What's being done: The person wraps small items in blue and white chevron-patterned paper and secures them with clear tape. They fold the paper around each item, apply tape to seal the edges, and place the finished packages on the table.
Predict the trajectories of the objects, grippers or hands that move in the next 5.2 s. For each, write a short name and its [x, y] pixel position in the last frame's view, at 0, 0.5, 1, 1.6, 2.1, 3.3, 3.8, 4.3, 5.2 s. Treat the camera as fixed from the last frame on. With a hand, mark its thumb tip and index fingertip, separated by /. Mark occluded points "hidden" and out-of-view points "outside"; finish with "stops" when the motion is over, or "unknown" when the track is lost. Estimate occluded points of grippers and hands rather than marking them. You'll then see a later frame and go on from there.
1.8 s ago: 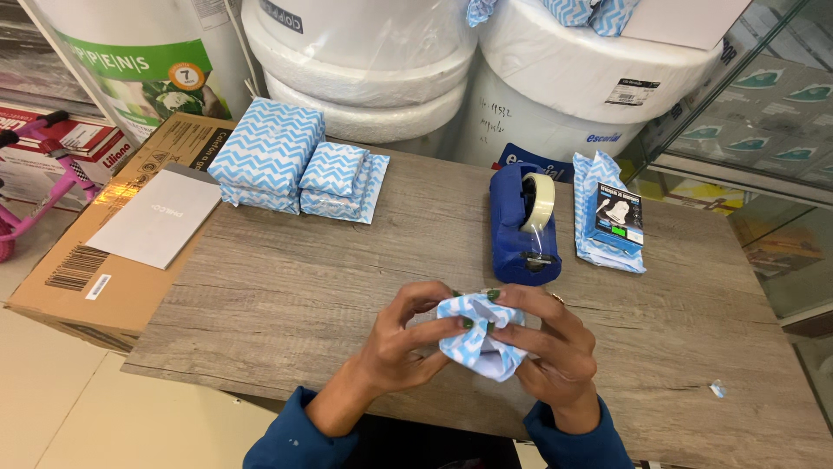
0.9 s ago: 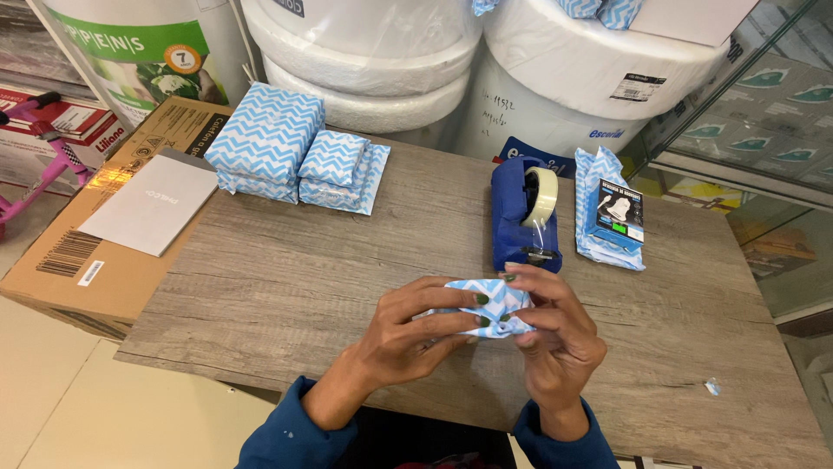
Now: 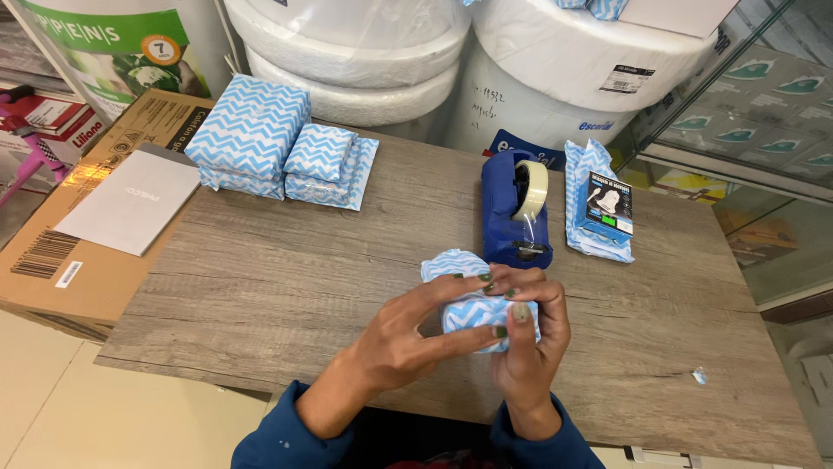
small box wrapped in blue chevron paper: [479, 309] [439, 242] [428, 246] [431, 242] [430, 239] [460, 314] [480, 358] [482, 366] [480, 355]
piece of clear tape: hidden hidden hidden [538, 276] [536, 273] [533, 287] [560, 296] [522, 313] [515, 286]
left hand: [467, 332]/[493, 332] [469, 290]/[485, 297] [470, 278]/[488, 286] [473, 282]/[493, 294] [458, 278]/[491, 288] [453, 327]/[489, 335] [465, 375]/[483, 368] [463, 381]/[489, 387] [458, 361]/[487, 372]
right hand: [517, 304]/[514, 302] [563, 235]/[558, 239] [545, 227]/[538, 235] [552, 270]/[539, 280] [541, 260]/[530, 280] [535, 285]/[515, 306] [558, 295]/[532, 258] [528, 317]/[523, 299] [564, 305]/[558, 310]

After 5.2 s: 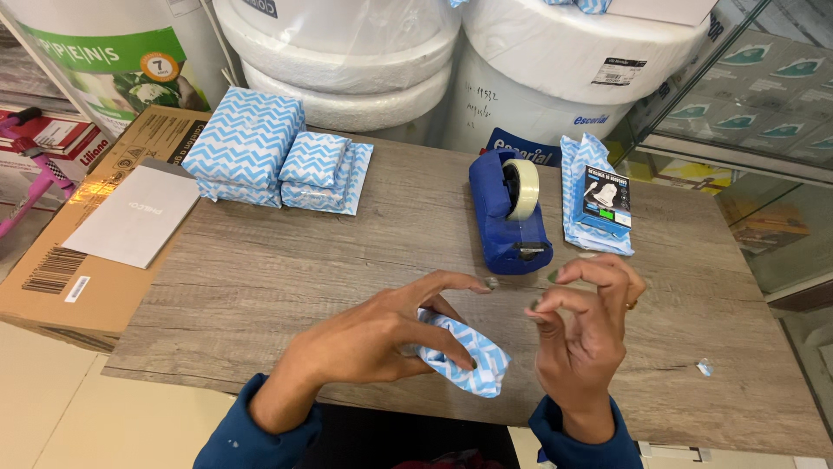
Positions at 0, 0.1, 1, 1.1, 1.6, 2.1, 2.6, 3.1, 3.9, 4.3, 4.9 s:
small box wrapped in blue chevron paper: [463, 353] [464, 354] [452, 343] [452, 342] [444, 299] [431, 286] [415, 273] [440, 292] [471, 291] [470, 308] [445, 290]
piece of clear tape: [496, 283] [497, 283] [497, 294] [501, 299] [527, 320] [535, 302] [483, 255] [482, 282] [552, 237] [523, 246] [550, 265]
left hand: [443, 359]/[469, 369] [441, 364]/[470, 372] [423, 353]/[464, 362] [417, 353]/[463, 361] [430, 322]/[442, 318] [429, 317]/[414, 298] [368, 240]/[350, 219] [404, 251]/[397, 219] [459, 319]/[456, 300] [480, 348]/[487, 355] [440, 321]/[450, 323]
right hand: [541, 300]/[537, 305] [522, 305]/[522, 300] [505, 305]/[509, 309] [508, 306]/[507, 317] [536, 333]/[592, 317] [538, 327]/[546, 302] [467, 324]/[503, 261] [485, 322]/[501, 289] [490, 335]/[575, 225] [491, 326]/[546, 232] [563, 307]/[567, 285]

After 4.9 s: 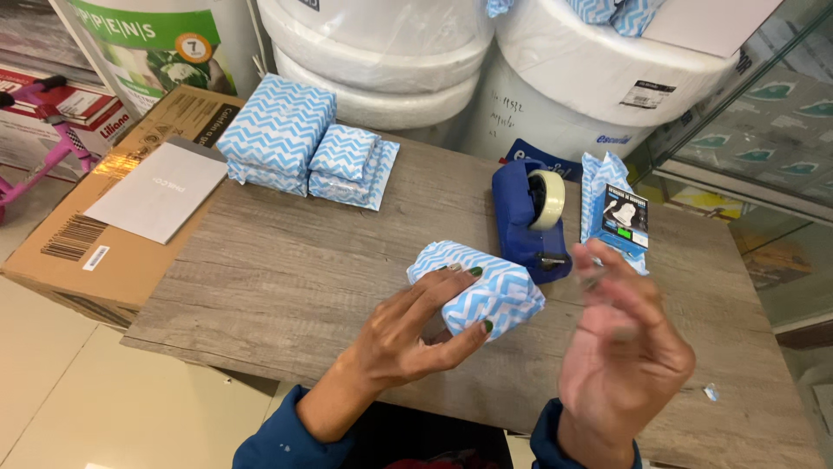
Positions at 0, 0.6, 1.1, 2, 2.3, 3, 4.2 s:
small box wrapped in blue chevron paper: [479, 288] [471, 280] [477, 291] [482, 294] [478, 294] [462, 268] [483, 305]
piece of clear tape: [590, 271] [515, 296] hidden hidden hidden hidden hidden
left hand: [470, 318]/[484, 321] [493, 326]/[479, 289] [494, 349]/[481, 303] [491, 345]/[501, 358] [489, 349]/[500, 355] [449, 296]/[415, 260] [451, 269]/[447, 258]
right hand: [600, 314]/[607, 292] [515, 306]/[526, 305] [518, 312]/[505, 291] [524, 295]/[512, 300] [545, 289]/[512, 300] [566, 324]/[563, 224] [515, 368]/[501, 274]

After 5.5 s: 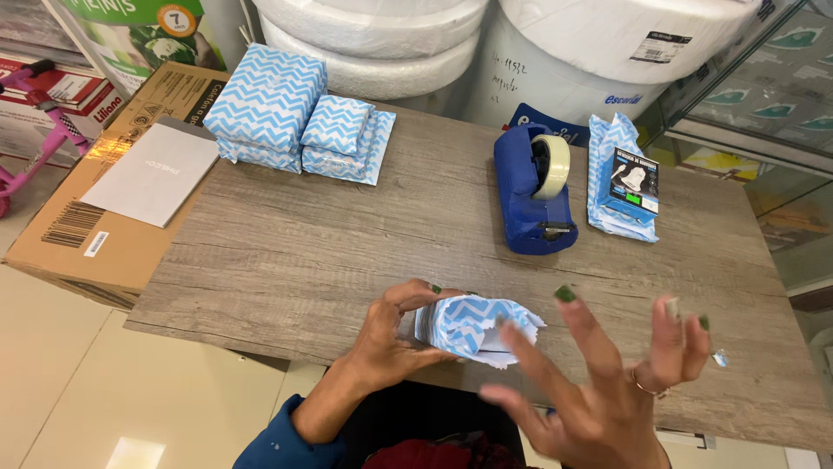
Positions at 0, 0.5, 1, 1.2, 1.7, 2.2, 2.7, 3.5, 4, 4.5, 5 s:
left hand: [464, 358]/[453, 296] [463, 366]/[438, 301] [466, 363]/[447, 314] [472, 366]/[454, 318] [464, 360]/[444, 318] [460, 362]/[458, 339] [464, 352]/[471, 339] [456, 348]/[482, 336] [464, 341]/[481, 331] [470, 341]/[477, 327] [473, 345]/[473, 329]
right hand: [478, 402]/[499, 328] [457, 396]/[486, 309] [465, 361]/[481, 373] [457, 412]/[471, 330] [455, 353]/[483, 333] [460, 363]/[484, 359] [478, 381]/[495, 360] [494, 360]/[499, 336] [490, 353]/[488, 327] [495, 346]/[488, 339] [492, 345]/[492, 340]

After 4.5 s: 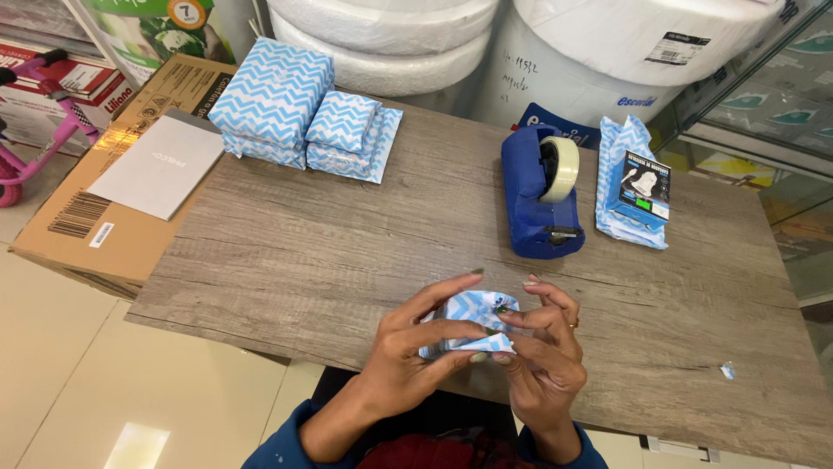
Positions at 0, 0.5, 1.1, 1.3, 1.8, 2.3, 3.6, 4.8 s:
small box wrapped in blue chevron paper: [471, 324] [472, 330] [476, 330] [479, 328] [477, 325] [493, 301] [526, 232] [520, 309]
blue tape dispenser: [541, 193] [541, 193] [541, 193] [541, 193] [541, 193] [541, 193] [563, 188] [552, 192]
left hand: [476, 347]/[484, 334] [480, 352]/[480, 336] [481, 324]/[479, 320] [477, 323]/[484, 315] [482, 346]/[493, 329] [493, 325]/[501, 287] [530, 248]/[537, 206] [505, 332]/[530, 297]
right hand: [502, 354]/[494, 345] [499, 352]/[499, 346] [495, 332]/[495, 324] [499, 328]/[489, 317] [502, 326]/[507, 303] [642, 251]/[620, 244] [579, 263]/[575, 271] [578, 261]/[579, 267]

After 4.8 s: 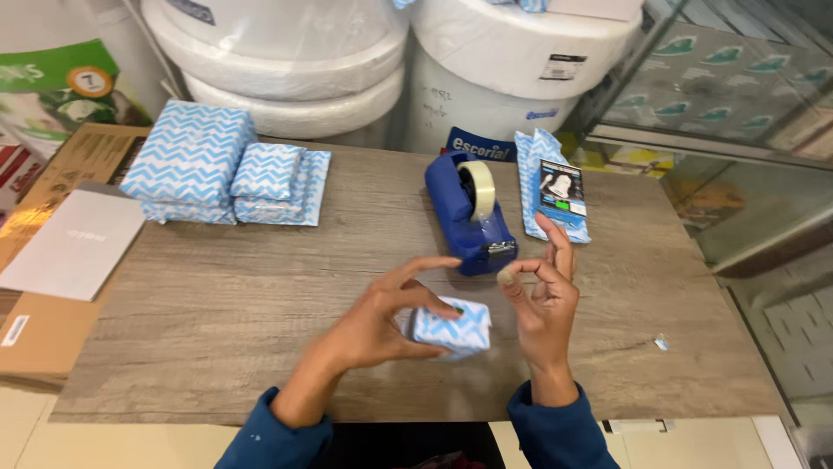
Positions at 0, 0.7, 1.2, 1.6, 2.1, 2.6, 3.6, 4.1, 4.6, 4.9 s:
small box wrapped in blue chevron paper: [452, 327] [454, 348] [456, 351] [452, 332] [453, 332] [463, 334] [462, 334] [462, 335] [371, 303] [348, 273]
piece of clear tape: [502, 275] [477, 285] [466, 281] [542, 270] [479, 297] [475, 300] hidden hidden hidden hidden
left hand: [442, 352]/[458, 314] [448, 372]/[461, 336] [450, 375]/[463, 342] [457, 360]/[450, 323] [470, 348]/[452, 338] [471, 352]/[454, 341] [463, 345]/[452, 327] [462, 354]/[455, 332] [369, 290]/[329, 284] [336, 305]/[307, 291]
right hand: [498, 271]/[503, 277] [488, 288]/[491, 288] [473, 286]/[471, 275] [540, 282]/[546, 300] [477, 304]/[476, 297] [477, 303]/[479, 321] [474, 311]/[457, 309] [466, 310]/[459, 313] [417, 282]/[430, 243] [404, 289]/[355, 254]

